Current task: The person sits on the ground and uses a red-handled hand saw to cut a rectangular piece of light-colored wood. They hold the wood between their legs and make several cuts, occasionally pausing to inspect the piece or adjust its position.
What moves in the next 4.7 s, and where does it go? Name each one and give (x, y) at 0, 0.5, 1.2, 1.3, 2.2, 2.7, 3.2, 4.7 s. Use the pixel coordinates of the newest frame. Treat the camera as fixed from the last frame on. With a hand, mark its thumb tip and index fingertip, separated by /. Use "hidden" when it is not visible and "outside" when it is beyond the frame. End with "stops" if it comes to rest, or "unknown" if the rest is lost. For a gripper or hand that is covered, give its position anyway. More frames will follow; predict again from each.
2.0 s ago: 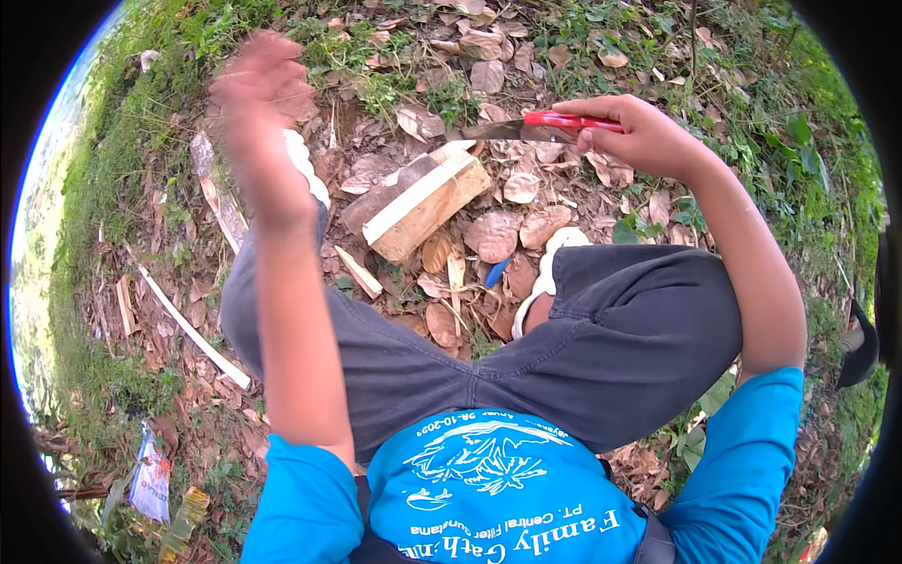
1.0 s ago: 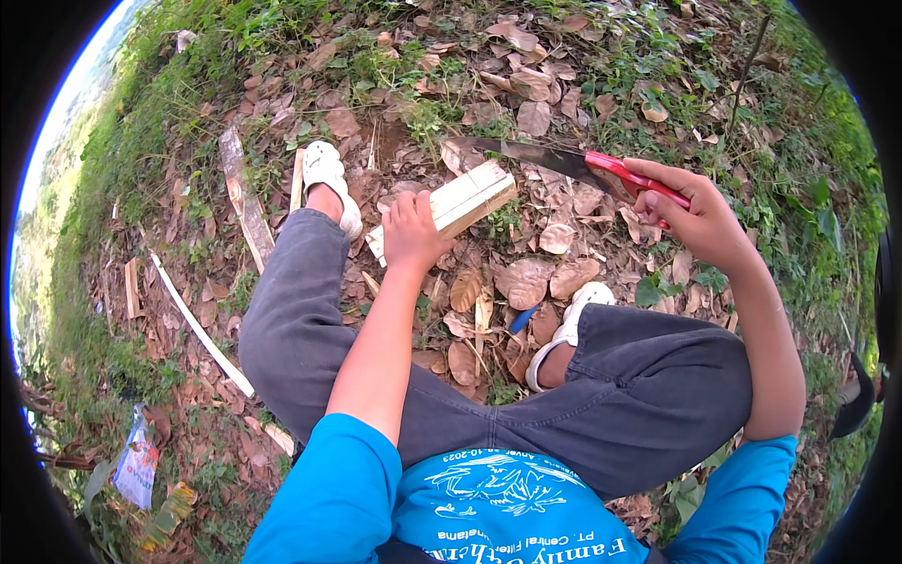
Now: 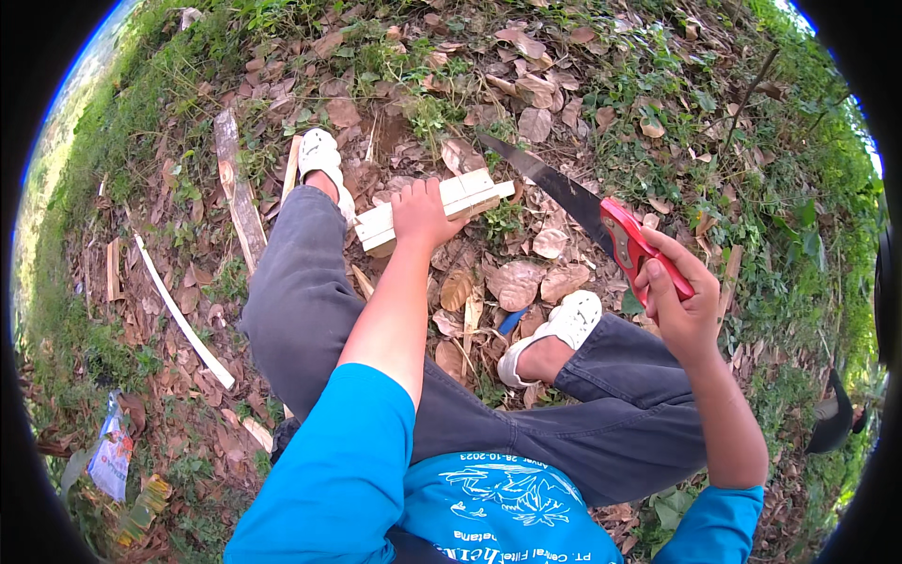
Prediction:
red-handled hand saw: (592, 219) (485, 235) (504, 256) (504, 264) (492, 241) (492, 236) (517, 264) (492, 285)
left hand: (461, 222)/(432, 184) (470, 225)/(440, 196) (471, 227)/(442, 191) (469, 226)/(441, 192) (468, 219)/(434, 183) (458, 211)/(432, 170) (462, 212)/(431, 173) (425, 179)/(411, 185)
right hand: (651, 267)/(641, 236) (522, 282)/(520, 265) (540, 321)/(536, 307) (544, 338)/(537, 325) (516, 299)/(508, 287) (518, 300)/(510, 287) (549, 341)/(542, 330) (523, 353)/(511, 339)

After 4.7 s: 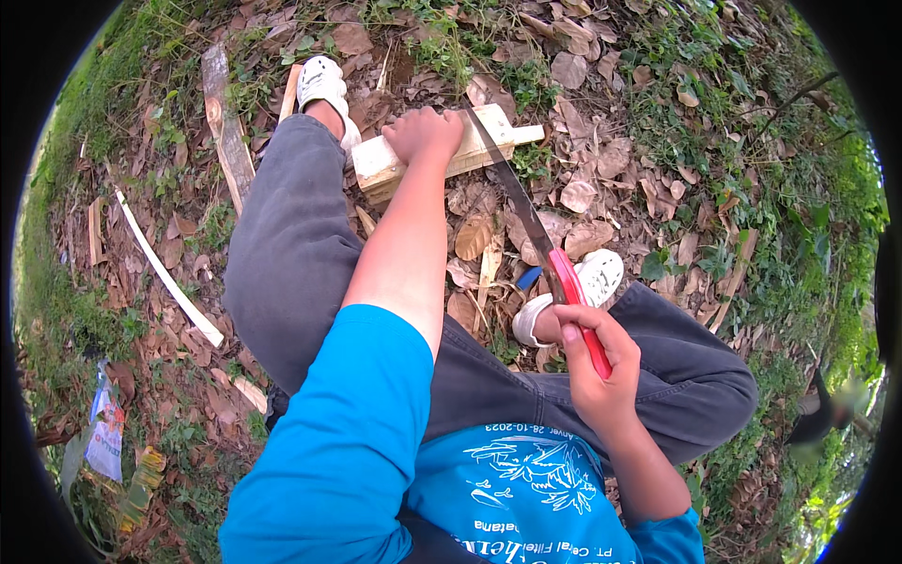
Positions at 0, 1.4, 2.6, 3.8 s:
red-handled hand saw: (540, 241) (491, 141) (503, 157) (532, 227)
right hand: (570, 322)/(559, 305) (503, 200)/(494, 188) (515, 225)/(508, 214) (559, 289)/(564, 255)

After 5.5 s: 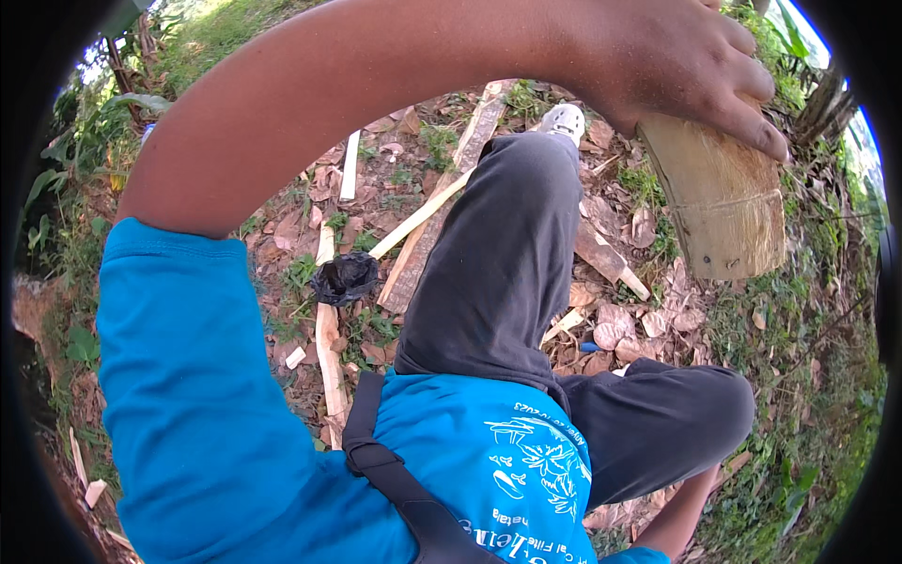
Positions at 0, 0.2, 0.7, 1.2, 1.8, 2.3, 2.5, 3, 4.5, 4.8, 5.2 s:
light-colored wood block: (712, 176) (745, 139) (726, 279) (720, 275) (693, 228) (705, 211) (705, 207) (707, 206) (724, 250) (700, 223) (697, 209)
small wooden stool: hidden hidden hidden (504, 396) (470, 413) (511, 380) (569, 356) (552, 357) (624, 257) stops
long bark-covered plank: (440, 204) (440, 204) (440, 204) (440, 204) (440, 204) (440, 204) (440, 204) (440, 204) (440, 204) (440, 204) (497, 125)
left hand: (696, 124)/(774, 146) (743, 146)/(802, 186) (705, 242)/(733, 226) (485, 379)/(485, 386) (470, 435)/(502, 447) (522, 408)/(523, 417) (576, 366)/(575, 371) (583, 411)/(575, 412) (498, 175)/(502, 145) (485, 180)/(476, 158) (464, 162)/(442, 134)
right hand: (743, 396)/(742, 388) (814, 322)/(814, 277) (722, 287)/(728, 289) (733, 265)/(727, 287) (712, 214)/(696, 232) (715, 205)/(693, 213) (714, 201)/(693, 208) (718, 202)/(696, 208) (736, 277)/(730, 290) (712, 251)/(715, 265) (706, 226)/(709, 243)

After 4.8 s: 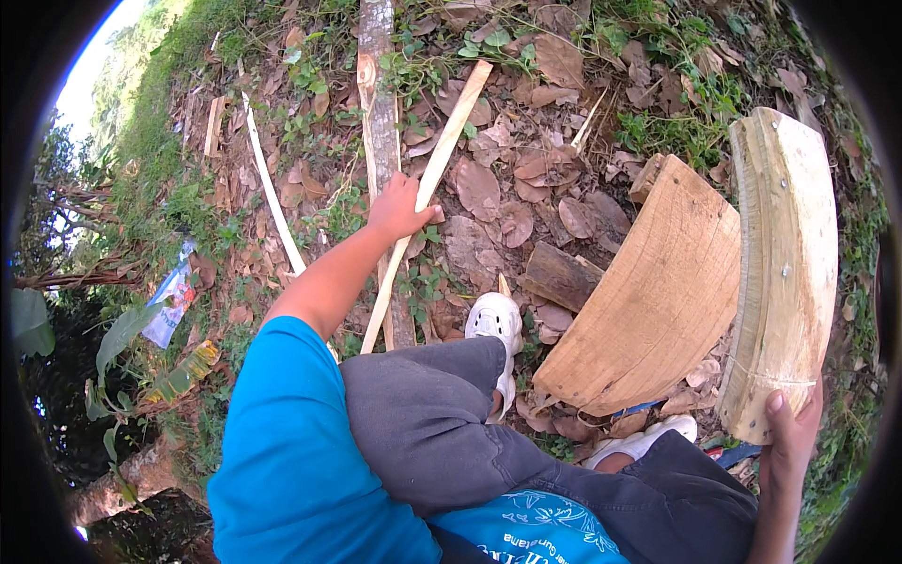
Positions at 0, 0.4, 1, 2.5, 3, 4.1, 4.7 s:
light-colored wood block: (782, 268) (779, 242) (790, 256) (772, 256) (779, 318) (737, 275) (718, 283)
long bark-covered plank: (383, 162) (381, 167) (356, 198) (371, 315) (531, 439) (360, 347) hidden
left hand: (436, 213)/(412, 183) (404, 191)/(362, 166) (382, 263)/(343, 247) (482, 404)/(459, 385) (498, 374)/(480, 352) (473, 392)/(464, 372) (434, 408)/(430, 390)
right hand: (779, 392)/(792, 350) (784, 344)/(791, 311) (800, 347)/(798, 326) (795, 346)/(792, 330) (797, 351)/(790, 337) (764, 306)/(768, 284) (704, 312)/(750, 232)

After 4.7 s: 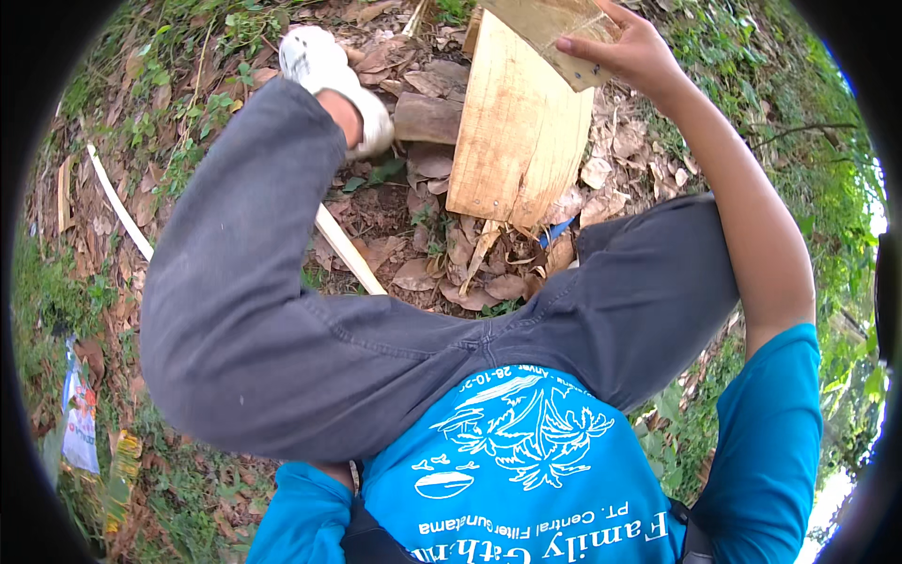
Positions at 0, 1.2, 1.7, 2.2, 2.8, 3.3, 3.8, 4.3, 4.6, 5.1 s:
light-colored wood block: (557, 28) (547, 87) (543, 95) (533, 96) (482, 81) (474, 65) (503, 70) (542, 79) (535, 79) (544, 60)
small wooden stool: (519, 127) (519, 127) (519, 127) (519, 127) (478, 133) (584, 179) stops
left hand: (364, 367)/(350, 352) (365, 381)/(361, 371) (364, 372)/(319, 342) (439, 132)/(382, 93) (446, 143)/(427, 138) (446, 187)/(416, 158) (567, 259)/(551, 201) (528, 102)/(546, 40) (514, 113)/(525, 43) (529, 88)/(541, 26)
right hand: (557, 40)/outside (594, 147)/(607, 102) (596, 143)/(608, 93) (570, 138)/(587, 121) (544, 90)/(553, 54) (524, 76)/(549, 48) (559, 78)/(571, 59) (574, 96)/(585, 77) (737, 218)/(720, 193) (627, 281)/(628, 276)

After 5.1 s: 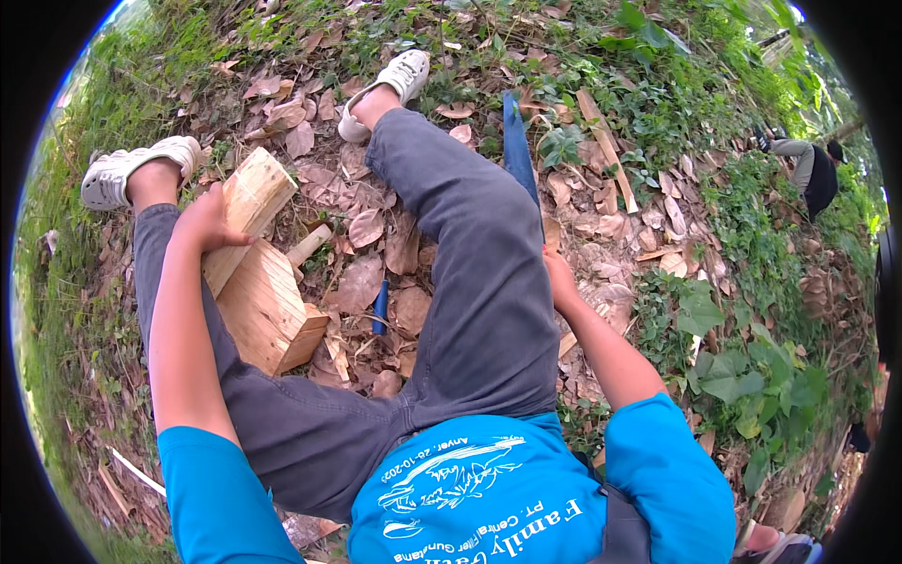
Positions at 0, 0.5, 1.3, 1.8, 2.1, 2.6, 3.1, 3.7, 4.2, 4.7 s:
red-handled hand saw: (521, 169) (544, 149) (293, 160) (261, 164) (264, 171) (299, 198) (339, 231) (280, 185) (242, 149) (317, 220)
light-colored wood block: (240, 214) (261, 189) (252, 204) (244, 204) (250, 196) (251, 200) (250, 200) (248, 201) (244, 192) (247, 205)
left hand: (246, 244)/(219, 198) (261, 199)/(225, 186) (226, 183)/(233, 195) (225, 178)/(232, 189) (226, 177)/(233, 188) (226, 182)/(235, 193) (227, 182)/(233, 194) (225, 182)/(231, 196) (226, 172)/(231, 186) (225, 181)/(230, 195)
right hand: (525, 263)/(527, 257) (536, 255)/(536, 247) (288, 195)/(303, 210) (245, 200)/(272, 211) (261, 218)/(286, 227) (302, 251)/(319, 258) (360, 299)/(378, 305) (290, 236)/(308, 244) (246, 186)/(264, 197) (338, 273)/(357, 284)

